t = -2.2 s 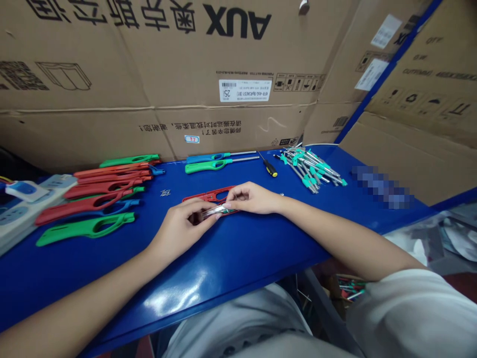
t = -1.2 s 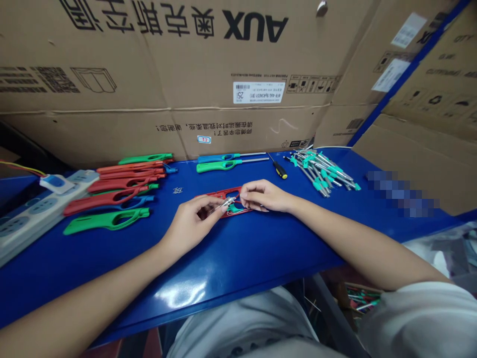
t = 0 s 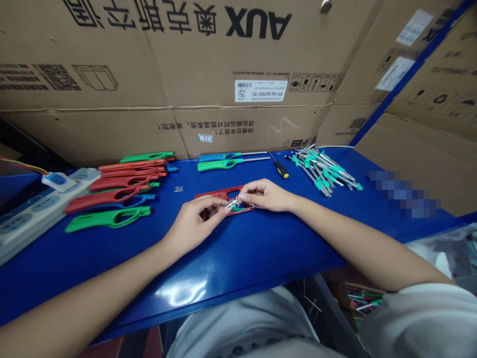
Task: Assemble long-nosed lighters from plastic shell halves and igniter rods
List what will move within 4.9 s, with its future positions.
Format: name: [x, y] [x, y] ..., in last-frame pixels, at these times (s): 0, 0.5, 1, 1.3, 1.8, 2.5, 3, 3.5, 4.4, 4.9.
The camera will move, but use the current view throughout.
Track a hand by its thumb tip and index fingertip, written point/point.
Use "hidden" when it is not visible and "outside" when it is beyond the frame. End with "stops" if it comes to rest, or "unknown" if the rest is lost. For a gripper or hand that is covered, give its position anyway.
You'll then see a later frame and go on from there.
right hand: [238, 198]/[239, 204] [238, 200]/[239, 205] [234, 201]/[238, 206] [233, 201]/[237, 206] [231, 197]/[240, 204] [232, 194]/[241, 200] [229, 202]/[241, 203] [231, 197]/[242, 201] [242, 185]/[244, 193] [240, 192]/[245, 200]

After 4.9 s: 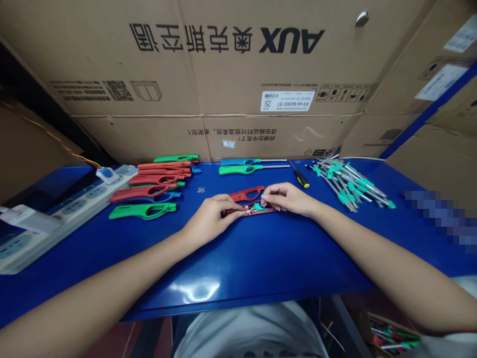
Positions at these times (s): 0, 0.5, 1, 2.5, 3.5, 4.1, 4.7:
left hand: [242, 213]/[247, 209] [240, 212]/[245, 211] [243, 216]/[246, 214] [241, 216]/[239, 217] [239, 216]/[244, 216] [239, 217]/[243, 216] [251, 228]/[257, 213]
right hand: [261, 198]/[263, 206] [259, 206]/[251, 204] [259, 216]/[249, 213] [259, 220]/[246, 216] [265, 215]/[263, 210] [262, 211]/[262, 210] [264, 209]/[263, 209]

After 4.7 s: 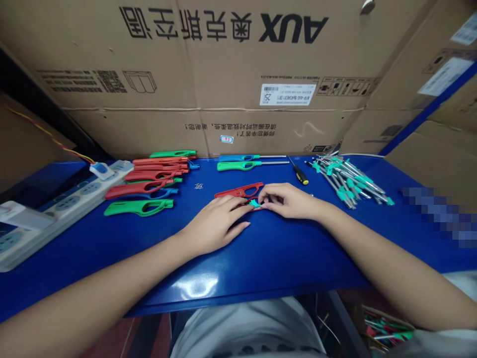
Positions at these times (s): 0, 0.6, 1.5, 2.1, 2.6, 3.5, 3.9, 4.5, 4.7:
red shell cover half: [240, 192] [240, 192] [241, 192] [251, 184] [248, 199] [247, 206] [247, 207] [248, 200] [248, 198]
left hand: [249, 224]/[256, 209] [249, 224]/[256, 210] [238, 214]/[257, 211] [239, 209]/[251, 200] [237, 206]/[242, 196] [240, 213]/[243, 207] [239, 215]/[242, 207] [237, 206]/[238, 200] [239, 206]/[239, 197]
right hand: [262, 206]/[261, 206] [263, 205]/[263, 204] [267, 194]/[253, 195] [267, 184]/[267, 185] [259, 205]/[254, 194] [259, 213]/[253, 202] [258, 214]/[252, 201] [262, 205]/[264, 202] [260, 205]/[261, 201]

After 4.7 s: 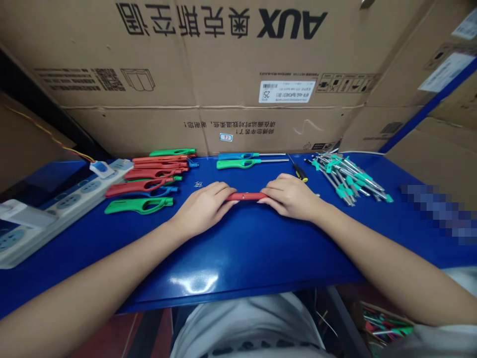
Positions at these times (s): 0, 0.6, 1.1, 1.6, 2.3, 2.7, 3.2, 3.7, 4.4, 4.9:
red lighter body with igniter rod: [247, 199] [248, 199] [246, 200] [243, 201] [240, 192] [243, 196] [240, 200] [241, 204] [240, 207] [243, 202]
red shell cover half: [247, 196] [248, 196] [245, 198] [242, 199] [239, 190] [242, 194] [239, 198] [240, 202] [239, 205] [242, 200]
left hand: [238, 204]/[238, 195] [239, 205]/[236, 201] [235, 206]/[244, 189] [240, 211]/[244, 193] [236, 202]/[237, 187] [238, 206]/[240, 193] [242, 204]/[237, 213] [243, 210]/[246, 208] [241, 213]/[243, 210] [235, 212]/[238, 197]
right hand: [259, 203]/[260, 199] [260, 200]/[261, 197] [266, 198]/[265, 195] [261, 200]/[261, 200] [283, 178]/[282, 172] [275, 187]/[272, 184] [268, 197]/[266, 194] [267, 199]/[265, 197] [263, 206]/[263, 205] [267, 201]/[267, 194]

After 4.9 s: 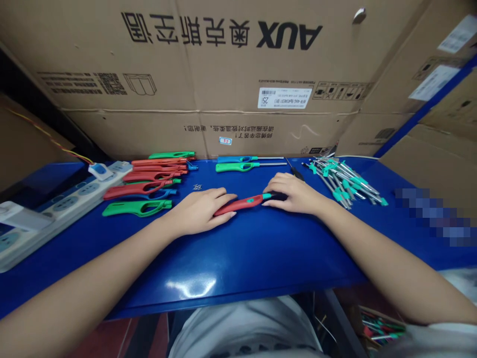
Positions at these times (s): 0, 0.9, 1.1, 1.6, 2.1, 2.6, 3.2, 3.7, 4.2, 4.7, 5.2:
red lighter body with igniter rod: [241, 205] [246, 207] [249, 211] [244, 214] [244, 214] [252, 212] [257, 209] stops
red shell cover half: [241, 203] [246, 204] [249, 210] [244, 213] [244, 213] [252, 210] [257, 208] stops
black and yellow screwdriver: [295, 172] [274, 159] [233, 178] [215, 180] [216, 179] [253, 161] [273, 169] [279, 172] [282, 172] [283, 171] [279, 174]
tiny silver screw: hidden hidden hidden hidden [200, 189] [220, 181] [241, 189] [251, 189] [255, 188] [256, 188] [251, 194]
left hand: [234, 214]/[237, 200] [235, 215]/[240, 205] [237, 219]/[244, 209] [236, 222]/[244, 214] [236, 222]/[245, 214] [245, 221]/[251, 208] [231, 203]/[235, 188] [215, 195]/[226, 186] [210, 212]/[208, 211] [199, 187]/[198, 189] [237, 199]/[238, 191]
right hand: [266, 204]/[265, 197] [283, 149]/[277, 154] [237, 170]/[236, 171] [222, 174]/[223, 175] [221, 174]/[221, 175] [276, 139]/[263, 155] [299, 142]/[282, 162] [297, 148]/[286, 164] [297, 150]/[288, 164] [297, 154]/[289, 163] [292, 154]/[284, 165]

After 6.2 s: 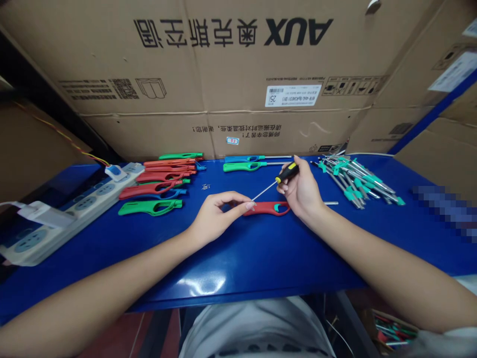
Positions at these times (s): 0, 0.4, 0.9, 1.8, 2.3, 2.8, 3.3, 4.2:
black and yellow screwdriver: [282, 177] [281, 177] [282, 178] [278, 180] [269, 186] [272, 174] [268, 179] [248, 182]
tiny silver screw: [251, 201] [252, 201] [252, 202] [259, 222] [262, 226] [255, 204] [252, 213] hidden
left hand: [254, 205]/[253, 208] [254, 205]/[254, 208] [254, 206]/[254, 209] [264, 224]/[262, 227] [263, 232]/[266, 235] [251, 217]/[256, 200] [255, 226]/[260, 211] [256, 226]/[255, 217]
right hand: [292, 154]/[287, 166] [293, 153]/[286, 167] [296, 150]/[287, 167] [279, 184]/[267, 165] [262, 202]/[262, 157] [264, 184]/[274, 144] [260, 188]/[268, 152] [243, 191]/[236, 155]

